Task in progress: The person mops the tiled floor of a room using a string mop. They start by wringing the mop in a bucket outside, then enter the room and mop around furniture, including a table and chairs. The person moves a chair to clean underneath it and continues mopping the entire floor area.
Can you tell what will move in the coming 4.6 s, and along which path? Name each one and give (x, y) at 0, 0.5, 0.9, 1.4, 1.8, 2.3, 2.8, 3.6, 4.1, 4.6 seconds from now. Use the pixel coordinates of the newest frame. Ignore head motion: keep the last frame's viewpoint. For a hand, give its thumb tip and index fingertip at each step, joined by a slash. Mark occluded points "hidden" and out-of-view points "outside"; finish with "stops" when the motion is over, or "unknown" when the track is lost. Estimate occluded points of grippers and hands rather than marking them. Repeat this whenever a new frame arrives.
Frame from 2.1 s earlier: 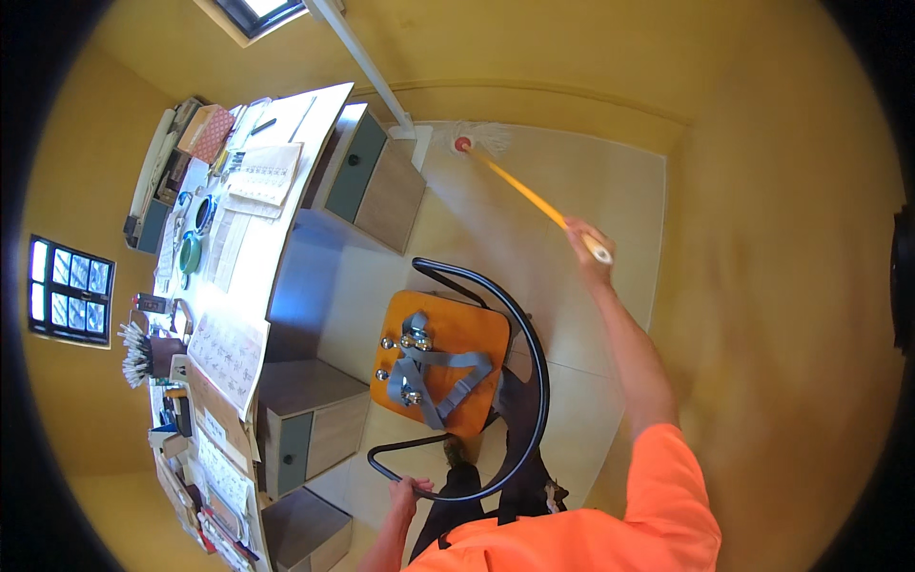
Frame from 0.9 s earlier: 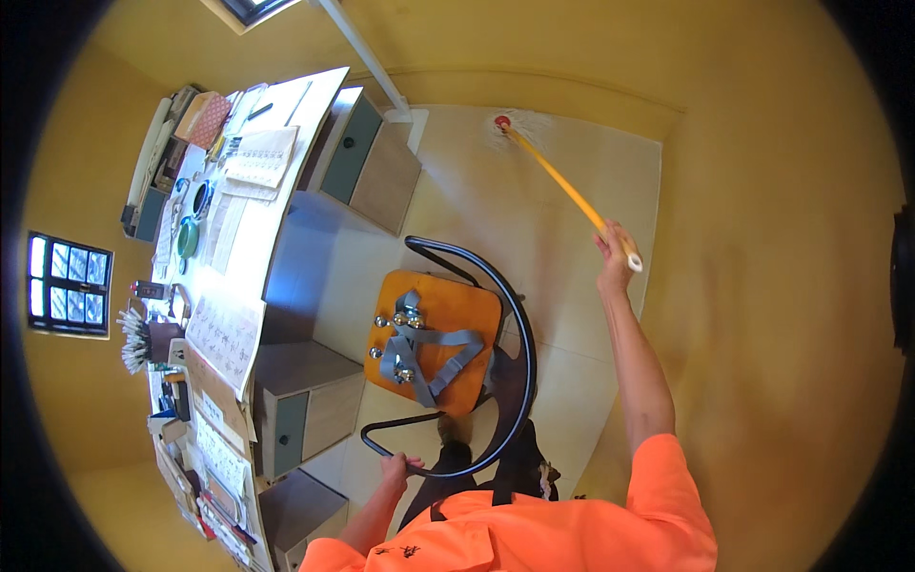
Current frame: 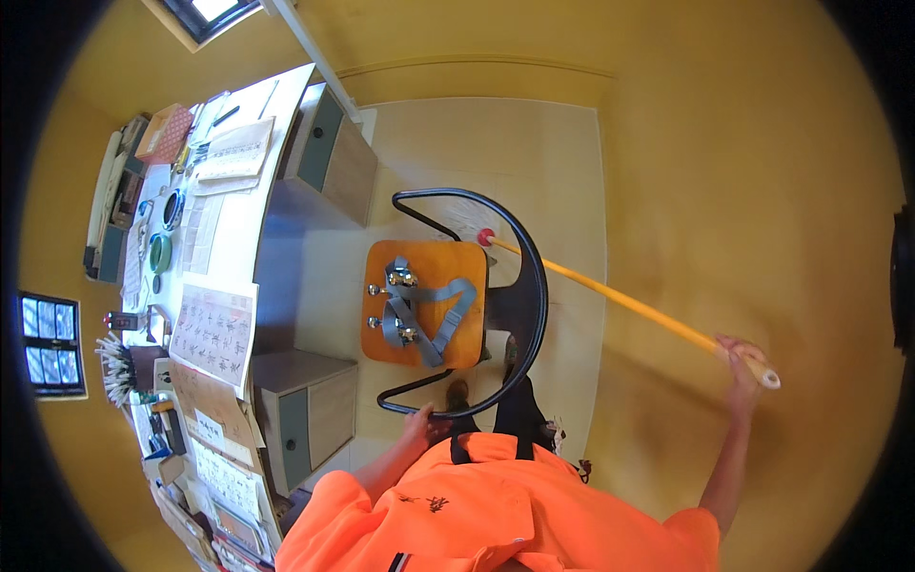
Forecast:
string mop with yellow handle: (608, 292) (578, 361) (585, 357) (558, 569) outside (441, 507) (452, 508) (482, 570) (462, 520) (468, 539)
left hand: (430, 403)/(435, 411) (437, 394)/(445, 404) (446, 437)/(450, 436) (538, 545)/(555, 534) (516, 570)/(518, 566) (450, 476)/(453, 467) (468, 501)/(469, 499) outside (475, 498)/(473, 496) (485, 526)/(488, 527)
right hand: (735, 356)/(735, 352) (625, 453)/(624, 446) (622, 423)/(630, 413) outside outside outside outside outside outside outside

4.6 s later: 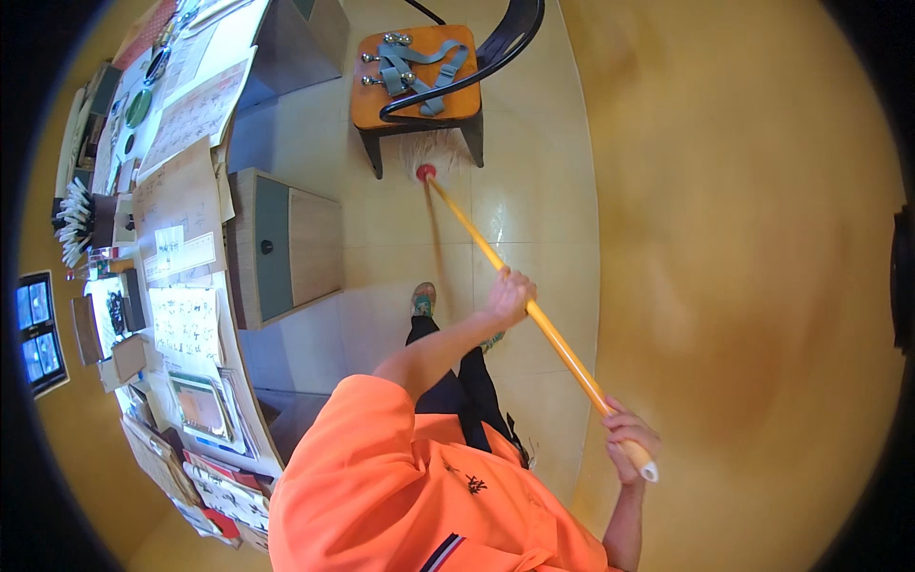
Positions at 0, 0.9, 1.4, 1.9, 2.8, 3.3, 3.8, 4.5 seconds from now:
string mop with yellow handle: (515, 286) (398, 239) (291, 148) (320, 142) (586, 394) (466, 428) (354, 435) (291, 401)
left hand: (526, 300)/(530, 299) (412, 249)/(414, 248) (290, 160)/(287, 156) (345, 160)/(339, 163) (598, 407)/(602, 399) (500, 411)/(503, 404) (374, 415)/(371, 413) (338, 425)/(318, 413)
right hand: (608, 437)/(613, 437) (488, 345)/(488, 340) (317, 149)/(317, 145) (371, 132)/(374, 128) (682, 537)/(684, 528) (563, 567)/(576, 555) (433, 510)/(436, 504) (311, 410)/(309, 407)

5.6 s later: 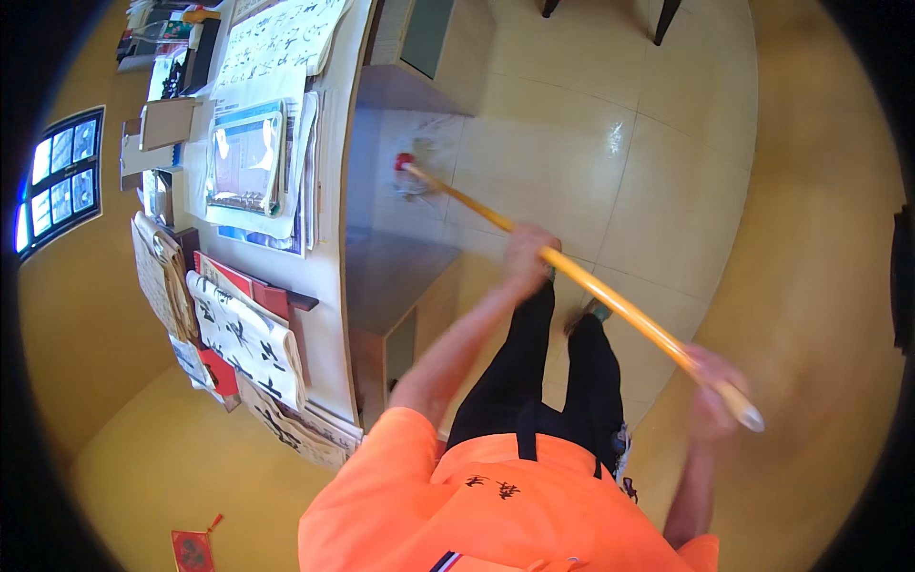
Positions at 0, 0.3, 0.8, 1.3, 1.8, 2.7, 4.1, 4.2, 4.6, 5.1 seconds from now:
string mop with yellow handle: (540, 250) (440, 268) (678, 439) (696, 471) (578, 456) (634, 528) (590, 557) (586, 552) (547, 538) (520, 551)
left hand: (548, 252)/(554, 245) (426, 241)/(418, 230) (669, 412)/(674, 413) (690, 433)/(695, 430) (578, 390)/(575, 388) (634, 495)/(638, 493) (591, 539)/(594, 537) (589, 533)/(592, 530) (556, 497)/(558, 495) (533, 515)/(533, 515)
right hand: (710, 394)/(709, 373) (535, 377)/(537, 372) (678, 566)/(682, 565) outside (596, 560)/(598, 561) outside outside outside outside outside

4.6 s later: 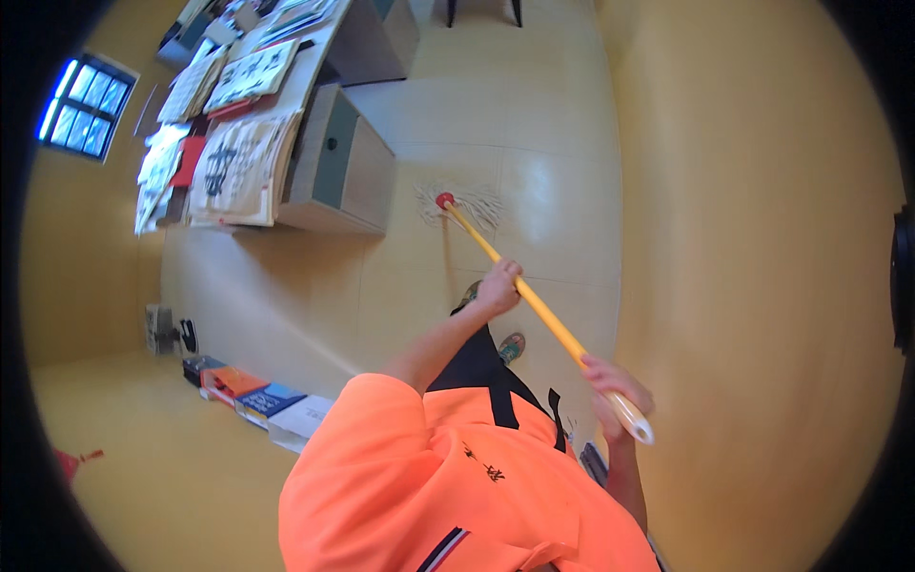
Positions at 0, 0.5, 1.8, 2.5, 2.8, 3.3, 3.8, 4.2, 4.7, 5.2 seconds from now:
string mop with yellow handle: (515, 280) (482, 338) (165, 285) (123, 288) (117, 275) (103, 249) (109, 237) (133, 201) (134, 176) (129, 211)
left hand: (518, 286)/(518, 275) (497, 336)/(495, 328) (221, 309)/(222, 306) (168, 318)/(171, 316) (156, 317)/(159, 316) (142, 306)/(145, 306) (137, 262)/(139, 262) (137, 257)/(139, 258) (140, 229)/(142, 231) (149, 218)/(151, 223)
right hand: (594, 392)/(601, 385) (605, 420)/(609, 409) (186, 290)/(180, 287) (131, 311)/(128, 308) (122, 299)/(119, 295) (103, 267)/(101, 267) (106, 259)/(104, 259) (133, 223)/(131, 222) (131, 196)/(131, 194) (89, 223)/(93, 230)

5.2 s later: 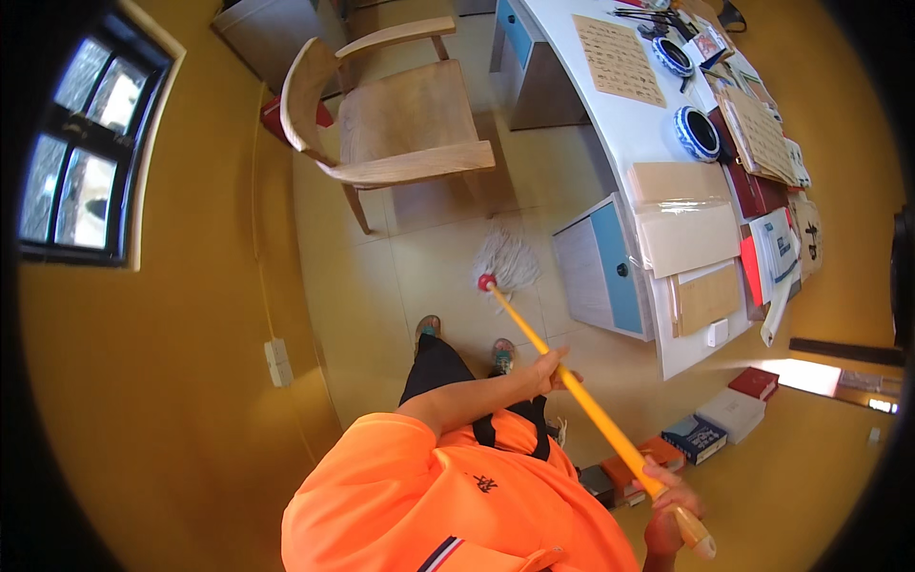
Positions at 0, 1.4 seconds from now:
string mop with yellow handle: (558, 369) (455, 288)
left hand: (566, 352)/(568, 361) (465, 324)/(463, 321)
right hand: (675, 501)/(659, 499) (453, 440)/(463, 432)

